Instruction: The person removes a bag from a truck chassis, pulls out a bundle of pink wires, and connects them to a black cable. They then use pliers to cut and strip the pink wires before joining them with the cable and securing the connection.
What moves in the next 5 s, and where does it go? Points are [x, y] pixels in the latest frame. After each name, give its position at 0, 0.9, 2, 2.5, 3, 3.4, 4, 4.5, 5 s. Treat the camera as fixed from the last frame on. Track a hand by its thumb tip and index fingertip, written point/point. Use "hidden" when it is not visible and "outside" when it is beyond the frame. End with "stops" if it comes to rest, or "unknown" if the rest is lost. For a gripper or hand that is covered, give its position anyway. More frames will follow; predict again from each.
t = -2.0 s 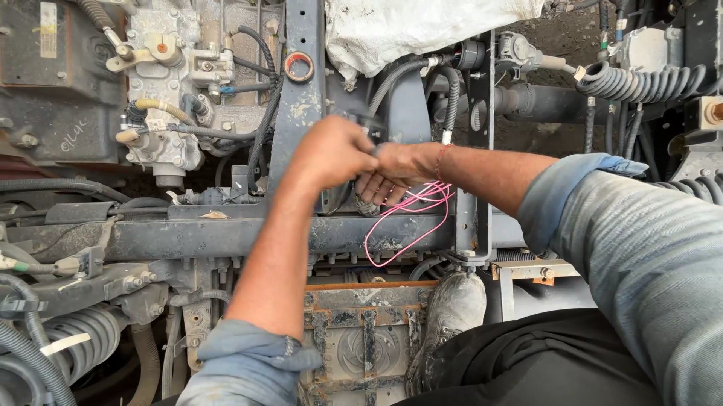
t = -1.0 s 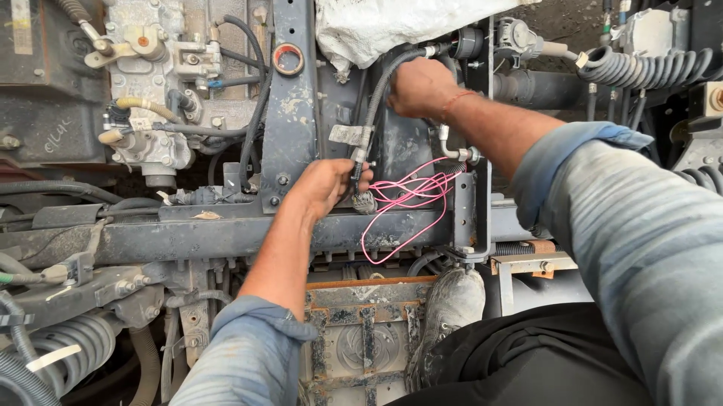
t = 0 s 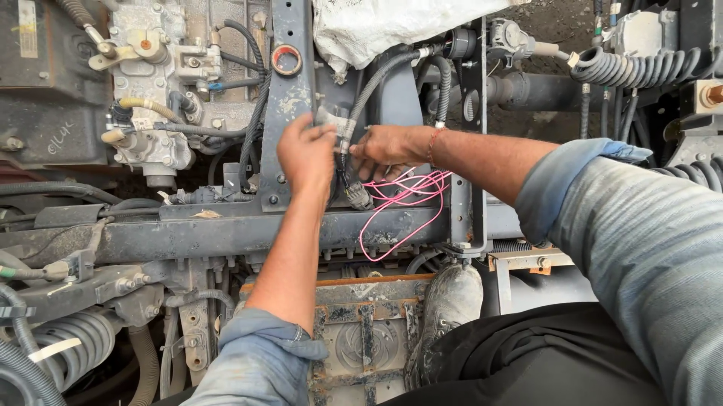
black corrugated cable with grey connector: [349, 129] [366, 126] [354, 127] [355, 122] [363, 121] [362, 112] [370, 124] [357, 130] [351, 123]
strip of black tape: [322, 117] [385, 165] [369, 129] [324, 152] [317, 141] [369, 141] [394, 153] [396, 151] [479, 131]
left hand: [329, 136]/[304, 117] [349, 160]/[364, 164] [343, 158]/[350, 159] [330, 158]/[332, 156] [297, 150]/[303, 148] [359, 147]/[365, 137] [344, 180]/[340, 179] [351, 182]/[352, 168] [349, 161]/[352, 170]
right hand: [350, 147]/[357, 168] [379, 173]/[379, 175] [391, 87]/[393, 80] [344, 140]/[354, 153] [356, 133]/[373, 152] [356, 150]/[366, 164] [378, 178]/[379, 177] [448, 132]/[439, 128] [521, 28]/[516, 35]

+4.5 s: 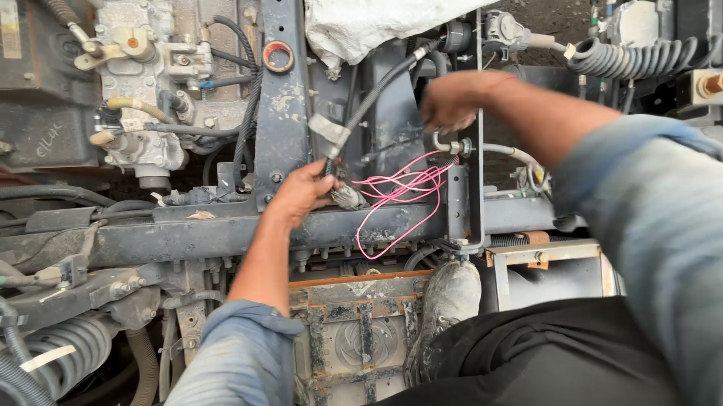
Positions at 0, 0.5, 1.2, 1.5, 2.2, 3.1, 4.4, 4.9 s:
strip of black tape: [390, 148] [472, 125] [582, 95] hidden hidden hidden hidden hidden
left hand: [345, 180]/[345, 166] [342, 159]/[346, 168] [341, 157]/[340, 161] [342, 152]/[341, 156] [343, 158]/[349, 162] [360, 167]/[360, 161] [360, 163]/[369, 171] [353, 159]/[364, 164]
right hand: [442, 128]/[432, 124] [513, 20]/[508, 27] [601, 97]/[600, 98] [617, 105]/[624, 107] [361, 158]/[364, 146] [351, 146]/[361, 127] [348, 141]/[366, 116] [348, 142]/[356, 132]

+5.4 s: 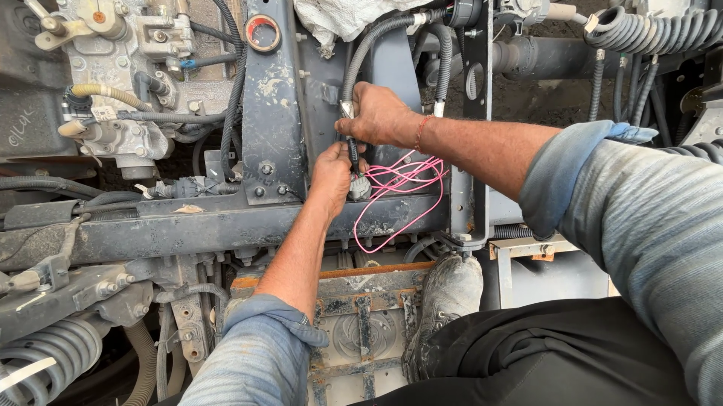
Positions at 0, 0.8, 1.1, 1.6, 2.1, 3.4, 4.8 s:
left hand: [346, 143]/[364, 149] [365, 152]/[357, 149] [365, 155]/[347, 157] [365, 161]/[358, 148] [360, 149]/[366, 145] [350, 154]/[356, 148] [344, 142]/[348, 151]
right hand: [338, 128]/[358, 113] [334, 122]/[363, 114] [342, 124]/[382, 95] [347, 121]/[361, 122] [351, 120]/[360, 120] [341, 107]/[359, 110] [355, 166]/[365, 165]

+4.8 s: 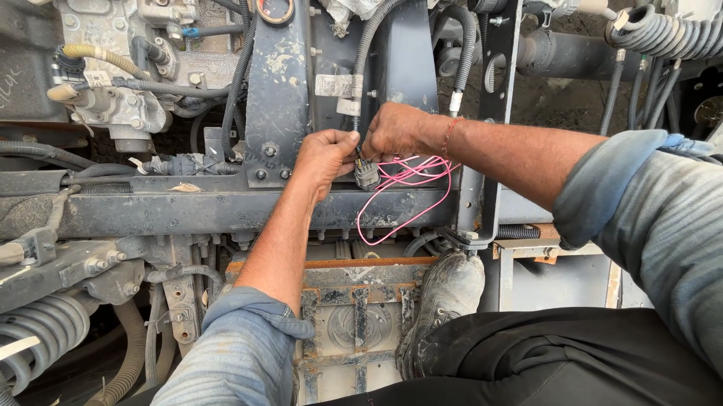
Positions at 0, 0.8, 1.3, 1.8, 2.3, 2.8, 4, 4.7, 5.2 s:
left hand: [355, 132]/[358, 142] [365, 137]/[368, 141] [365, 131]/[367, 137] [379, 126]/[378, 134] [383, 122]/[384, 130] [364, 154]/[362, 144] [354, 145]/[351, 142] [346, 142]/[349, 143] [355, 151]/[356, 150]
right hand: [366, 159]/[376, 158] [367, 147]/[378, 157] [379, 153]/[387, 160] [384, 155]/[395, 161] [384, 140]/[394, 149] [393, 138]/[387, 136] [358, 122]/[371, 101] [353, 121]/[358, 113] [361, 157]/[367, 143]

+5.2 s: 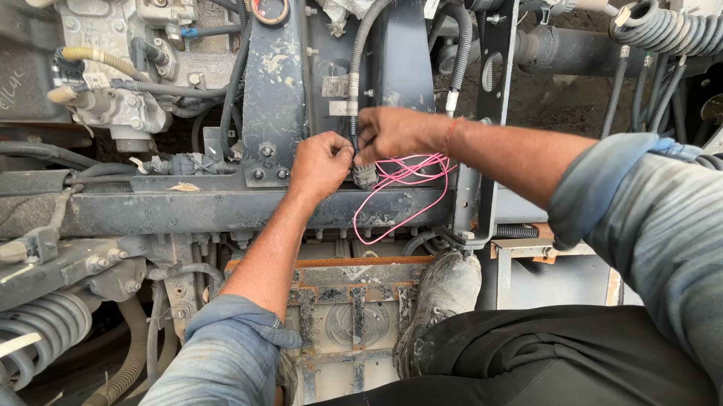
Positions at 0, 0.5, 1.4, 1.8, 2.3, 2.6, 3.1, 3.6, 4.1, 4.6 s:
black corrugated cable with grey connector: [354, 86] [346, 86] [348, 83] [348, 87] [366, 77] [366, 77] [366, 77] [366, 77] [326, 86] [347, 103]
white woven bag: [345, 8] [345, 8] [345, 8] outside outside outside outside outside outside outside
red-handled pliers: hidden hidden hidden hidden hidden hidden hidden outside [535, 230] [424, 198]
left hand: [349, 150]/[350, 149] [346, 149]/[342, 149] [353, 147]/[348, 149] [353, 152]/[340, 154] outside outside outside outside [342, 138]/[322, 132] [360, 171]/[366, 156]
right hand: [355, 157]/[361, 142] [360, 163]/[371, 153] [372, 161]/[372, 135] outside [389, 5]/outside outside outside outside [527, 280]/[512, 258] [443, 252]/[412, 226]

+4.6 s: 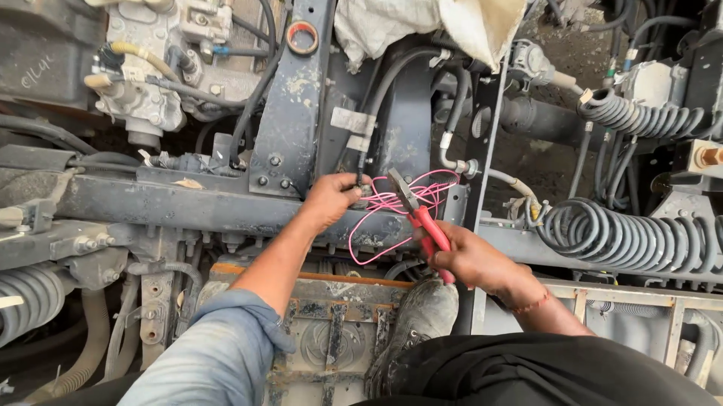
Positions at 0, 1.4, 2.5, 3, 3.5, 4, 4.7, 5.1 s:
black corrugated cable with grey connector: [369, 124] [382, 126] [380, 120] [375, 114] [383, 118] [389, 121] [386, 121] [382, 117]
red-handled pliers: [423, 219] [421, 213] [419, 206] [416, 208] [419, 210] [419, 210] stops
left hand: [363, 191]/[370, 179] [389, 197]/[385, 176] [392, 187]/[384, 183] [378, 181]/[381, 160] [380, 182]/[383, 158] [384, 184]/[386, 158] [398, 186]/[387, 173] [380, 186]/[381, 174]
right hand: [435, 268]/[408, 243] [439, 246]/[434, 218] [432, 245]/[425, 234] [434, 244]/[420, 223] [433, 245]/[417, 227] [433, 246]/[425, 224] [420, 236]/[418, 230] [426, 241]/[424, 232]

